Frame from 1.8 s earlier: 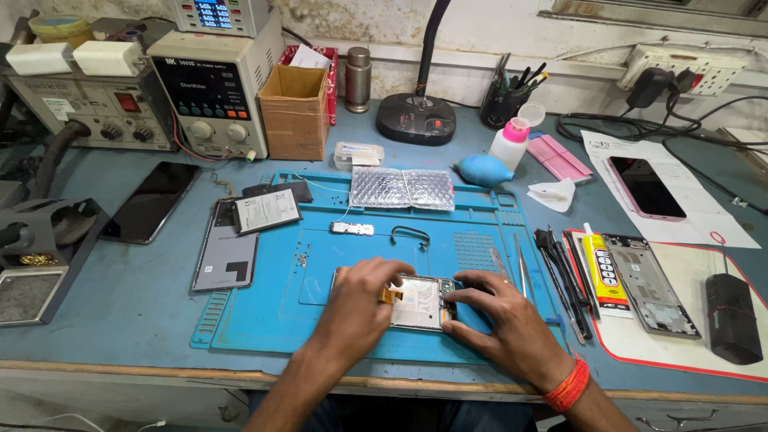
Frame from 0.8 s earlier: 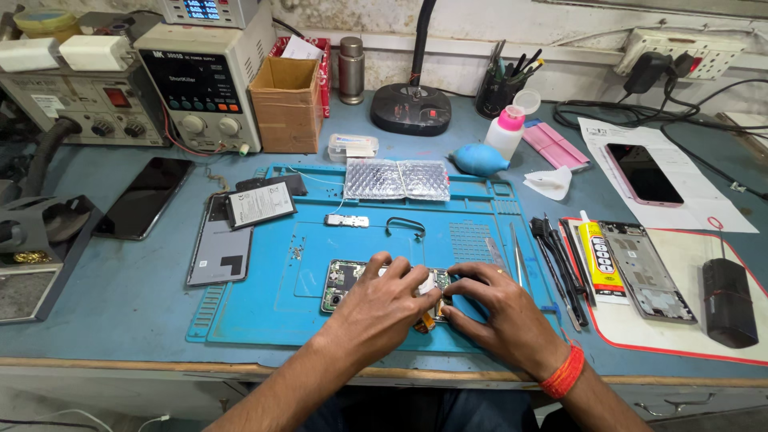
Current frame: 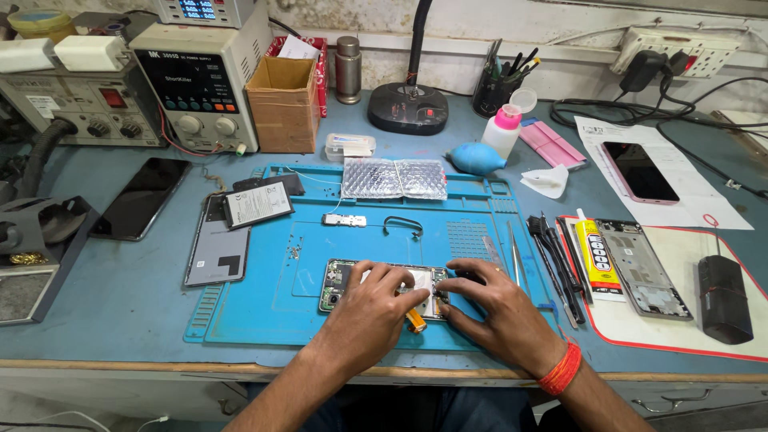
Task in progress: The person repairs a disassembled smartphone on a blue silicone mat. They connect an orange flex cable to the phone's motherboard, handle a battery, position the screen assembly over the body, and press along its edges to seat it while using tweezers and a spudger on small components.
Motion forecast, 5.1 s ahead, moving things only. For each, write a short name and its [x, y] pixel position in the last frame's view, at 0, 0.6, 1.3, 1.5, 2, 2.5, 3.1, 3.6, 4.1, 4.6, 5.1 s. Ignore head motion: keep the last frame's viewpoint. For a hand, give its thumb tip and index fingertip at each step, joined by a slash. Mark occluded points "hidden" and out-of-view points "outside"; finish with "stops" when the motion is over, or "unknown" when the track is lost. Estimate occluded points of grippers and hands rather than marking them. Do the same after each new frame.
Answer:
wide orange flex cable: [415, 319] [413, 318] [401, 296] [393, 299] [399, 304] [401, 265] [404, 277] [420, 286] [424, 286] [427, 280] [427, 279]
left hand: [401, 309]/[425, 294] [398, 309]/[422, 295] [388, 285]/[398, 270] [389, 281]/[392, 273] [400, 274]/[415, 280] [366, 251]/[369, 245] [404, 281]/[410, 253] [419, 297]/[430, 281] [427, 299]/[428, 288] [427, 292]/[417, 288] [426, 290]/[417, 287]
right hand: [443, 312]/[439, 287] [443, 312]/[442, 293] [439, 326]/[439, 268] [437, 328]/[436, 266] [413, 294]/[409, 282] [445, 277]/[440, 268] [444, 273]/[435, 270] [460, 278]/[447, 264] [467, 298]/[444, 283] [472, 304]/[441, 289] [468, 305]/[442, 291]

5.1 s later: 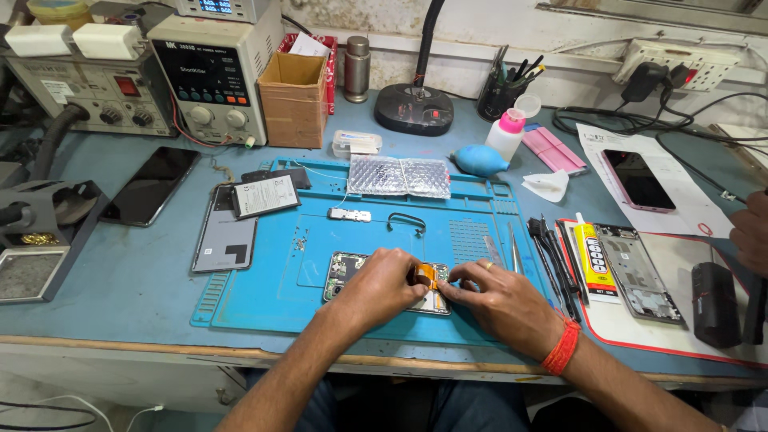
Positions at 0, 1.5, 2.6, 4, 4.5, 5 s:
left hand: [426, 287]/[416, 284] [424, 283]/[414, 282] [425, 289]/[426, 279] [352, 255]/[351, 241] [355, 274]/[357, 260] [356, 275]/[357, 261]
right hand: [466, 303]/[441, 288] [469, 301]/[440, 284] [473, 296]/[438, 285] [381, 287]/[375, 275] [378, 295]/[364, 286] [382, 297]/[365, 288]

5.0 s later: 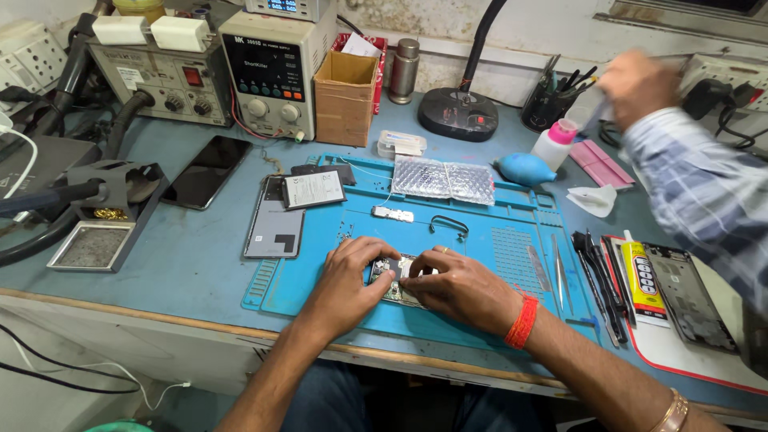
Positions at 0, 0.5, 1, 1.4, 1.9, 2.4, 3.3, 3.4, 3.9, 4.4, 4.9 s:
narrow orange flex cable with black back: [449, 222] [449, 222] [449, 222] [447, 224] [455, 237] [459, 258] [468, 257] stops
left hand: [392, 274]/[394, 260] [382, 267]/[392, 243] [381, 273]/[394, 240] [385, 278]/[393, 250] [460, 248]/[457, 234] [459, 266]/[459, 256] [463, 274]/[460, 266] [465, 272]/[459, 264] [465, 278]/[459, 272] stops
right hand: [416, 298]/[399, 288] [419, 297]/[402, 288] [435, 274]/[421, 254] [461, 242]/[457, 237] [465, 253]/[457, 256] [479, 262]/[471, 265] [476, 276]/[476, 272] [475, 276]/[474, 272] [488, 278]/[484, 269] [501, 295]/[473, 279] [500, 297]/[464, 279]

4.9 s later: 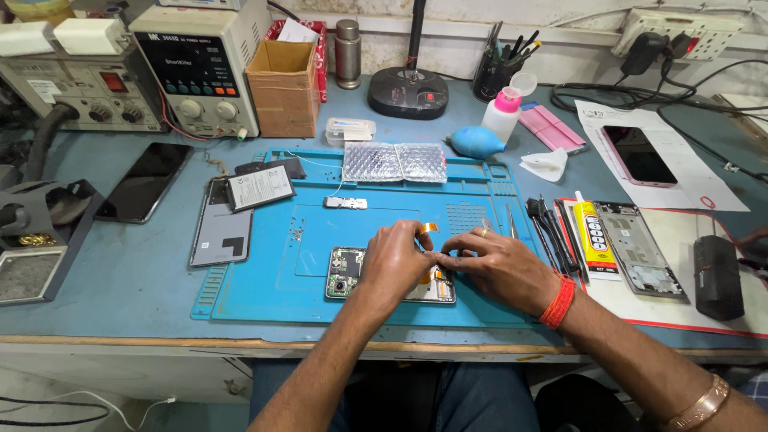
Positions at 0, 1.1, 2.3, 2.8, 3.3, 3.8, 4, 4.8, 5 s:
narrow orange flex cable with black back: [428, 234] [399, 249] [365, 255] [363, 255] [364, 257] [368, 259] [369, 260] [376, 263] [383, 264]
left hand: [436, 256]/[425, 249] [385, 238]/[387, 233] [366, 260]/[362, 231] [364, 259]/[362, 230] [366, 260]/[363, 230] [365, 257]/[364, 228] [363, 259]/[362, 229] stops
right hand: [467, 271]/[429, 258] [398, 262]/[396, 242] [387, 274]/[368, 263] [388, 275]/[367, 267] [388, 277]/[371, 269] [375, 287]/[369, 274] [374, 284]/[366, 274] [387, 298]/[374, 280] [392, 284]/[368, 275]

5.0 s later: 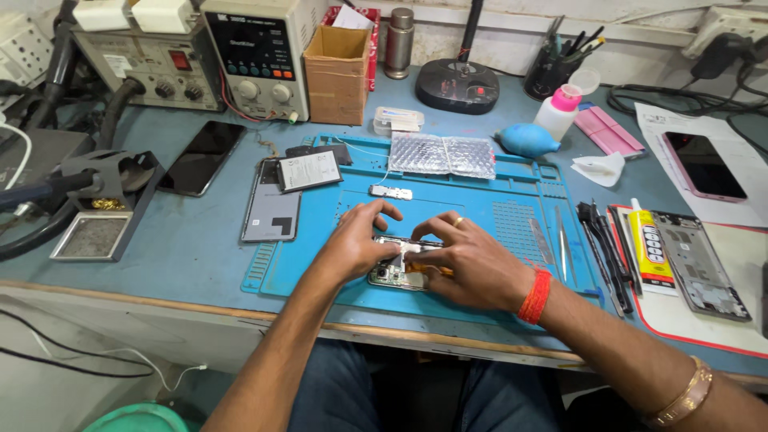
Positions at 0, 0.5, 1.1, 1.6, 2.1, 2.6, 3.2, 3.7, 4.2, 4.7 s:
narrow orange flex cable with black back: [425, 257] [441, 260] stops
bubble wrap sleeve: [442, 155] [442, 155] [438, 159] [413, 153] [442, 184] [382, 167] [418, 156] [421, 132] [382, 87] [467, 157]
white rubber band: [445, 155] [445, 155] [445, 159] [444, 172] [442, 190] [496, 224] [572, 209] stops
black phone screen with copper back: hidden hidden hidden hidden hidden hidden hidden [477, 219] [528, 195] [551, 186]
left hand: [398, 251]/[396, 218] [393, 255]/[394, 220] [395, 245]/[385, 209] [435, 149]/[407, 139] [439, 161]/[468, 171] [374, 154]/[390, 142] [416, 133]/[441, 133] [423, 115]/[439, 103] [403, 101]/[384, 62] [465, 197]/[480, 129]
right hand: [429, 278]/[405, 266] [474, 252]/[461, 228] [465, 179]/[461, 165] [456, 196]/[452, 180] [458, 196]/[459, 187] [461, 257]/[461, 250] [532, 192]/[512, 183] [492, 220]/[479, 218] [572, 222]/[572, 223] [591, 222]/[590, 221]

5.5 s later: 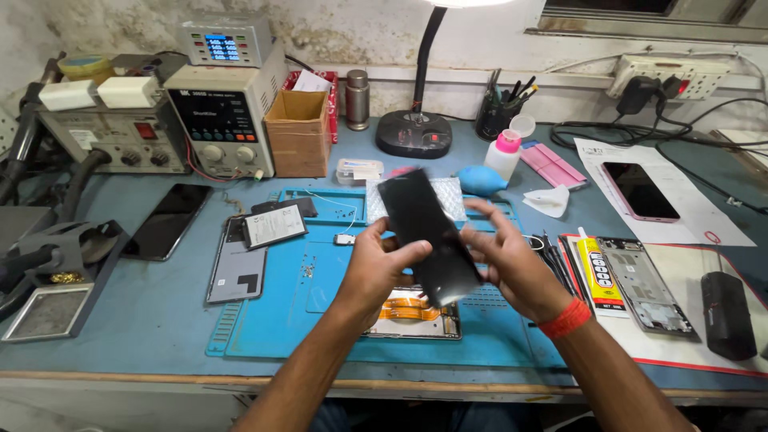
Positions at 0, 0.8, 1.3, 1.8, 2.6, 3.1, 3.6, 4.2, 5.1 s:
black phone screen with copper back: [430, 236] [427, 259] [355, 217] [269, 219] [269, 219] [385, 221] [379, 206] [373, 212] [373, 212]
phone battery with white label: [275, 224] [275, 224] [275, 224] [297, 217] [330, 205] [464, 274] [438, 288] [432, 297] [404, 308]
left hand: [428, 244]/[418, 224] [404, 293]/[433, 250] [354, 221]/[354, 188] [229, 223]/[272, 188] [223, 223]/[278, 186] [389, 225]/[392, 198] [383, 228]/[383, 199] [377, 219]/[379, 193] [377, 216]/[379, 192]
right hand: [465, 233]/[460, 207] [453, 252]/[440, 239] [535, 216]/[529, 209] [347, 237]/[338, 198] [353, 235]/[334, 199] [482, 308]/[468, 264] [461, 322]/[449, 279] [458, 332]/[446, 287] [439, 337]/[418, 293]

